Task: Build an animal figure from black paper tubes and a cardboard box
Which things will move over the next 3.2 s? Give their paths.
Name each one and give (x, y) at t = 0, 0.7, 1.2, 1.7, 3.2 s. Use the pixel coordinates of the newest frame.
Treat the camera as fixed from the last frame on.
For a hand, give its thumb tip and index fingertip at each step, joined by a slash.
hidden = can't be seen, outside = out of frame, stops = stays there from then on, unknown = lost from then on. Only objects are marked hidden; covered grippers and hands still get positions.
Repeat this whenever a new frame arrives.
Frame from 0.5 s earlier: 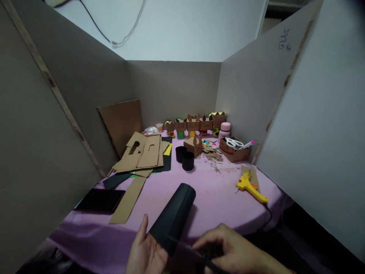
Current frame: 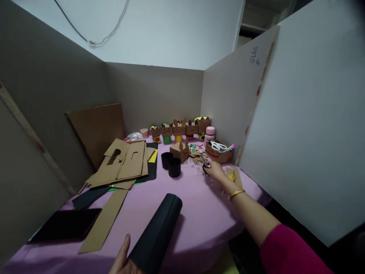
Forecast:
long black paper tube: (162, 238) (165, 240) (168, 238) (168, 233) (181, 216)
right hand: (203, 167)/(204, 164) (190, 196)/(186, 208) (194, 225)/(184, 229) (196, 229)/(187, 215) (207, 224)/(199, 225)

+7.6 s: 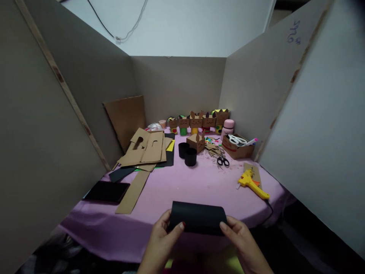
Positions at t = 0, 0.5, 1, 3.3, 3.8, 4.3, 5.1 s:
left hand: (185, 222)/(184, 210) (188, 224)/(187, 214) (186, 222)/(174, 206) unknown
right hand: (219, 222)/(209, 215) (214, 225)/(207, 216) (208, 227)/(203, 221) unknown

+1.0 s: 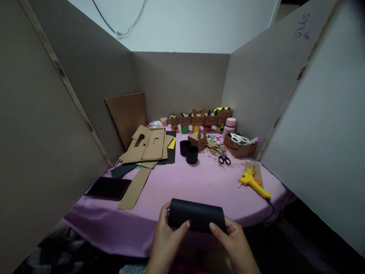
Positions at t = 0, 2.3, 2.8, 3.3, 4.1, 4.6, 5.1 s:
long black paper tube: (196, 215) hidden hidden (199, 220) (202, 217) (206, 219) (192, 213)

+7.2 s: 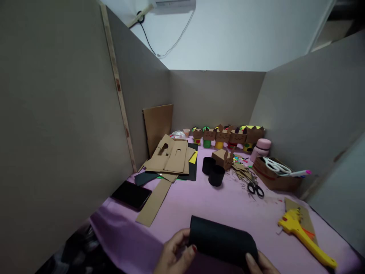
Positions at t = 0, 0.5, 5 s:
long black paper tube: (222, 241) (231, 215) (208, 148)
left hand: (197, 246)/(201, 236) (180, 201)/(182, 200) (211, 140)/(209, 135)

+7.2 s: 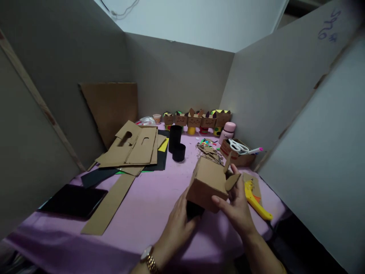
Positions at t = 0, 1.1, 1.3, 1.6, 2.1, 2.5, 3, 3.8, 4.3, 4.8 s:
short black paper tube: (194, 209) (192, 209) (193, 209) (196, 211) (199, 209) (199, 209) (200, 196) (187, 196) (187, 198) (202, 205)
cardboard box with ears and animal face: (210, 184) (210, 189) (210, 189) (210, 187) (209, 185) (208, 183) (230, 171) (207, 182) (208, 183) (207, 179)
left hand: (197, 216)/(197, 188) (197, 219)/(189, 187) unknown
right hand: (214, 195)/(233, 166) (220, 212)/(232, 172) (231, 213)/(237, 173) (228, 219)/(236, 170) (225, 210)/(236, 166) (219, 210)/(232, 166) (239, 188)/(258, 166) (201, 197)/(236, 179) (220, 205)/(238, 183) (239, 189)/(228, 174)

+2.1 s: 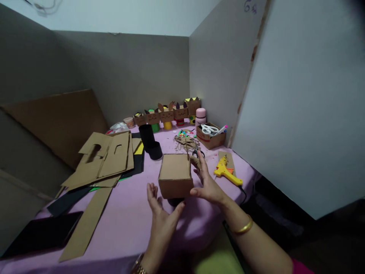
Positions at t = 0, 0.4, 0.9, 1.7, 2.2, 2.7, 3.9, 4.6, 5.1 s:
short black paper tube: (175, 201) (175, 201) (175, 189) (163, 193) (164, 194) (179, 196) stops
cardboard box with ears and animal face: (176, 177) (175, 176) (192, 159) (174, 174) (173, 176) (175, 171) (173, 174) stops
left hand: (181, 199)/(148, 184) (168, 196)/(149, 179) (188, 191)/(156, 176) (179, 196)/(158, 174) (178, 194)/(160, 173) (178, 194)/(146, 168) (173, 195)/(146, 165) (150, 179)/(157, 168) (151, 174)/(165, 165)
right hand: (189, 195)/(200, 152) (186, 197)/(196, 152) (198, 172)/(217, 147) (170, 190)/(199, 164) (183, 192)/(203, 166) (201, 172)/(196, 161) (197, 176)/(193, 165) (201, 172)/(195, 163) (199, 176)/(195, 166)

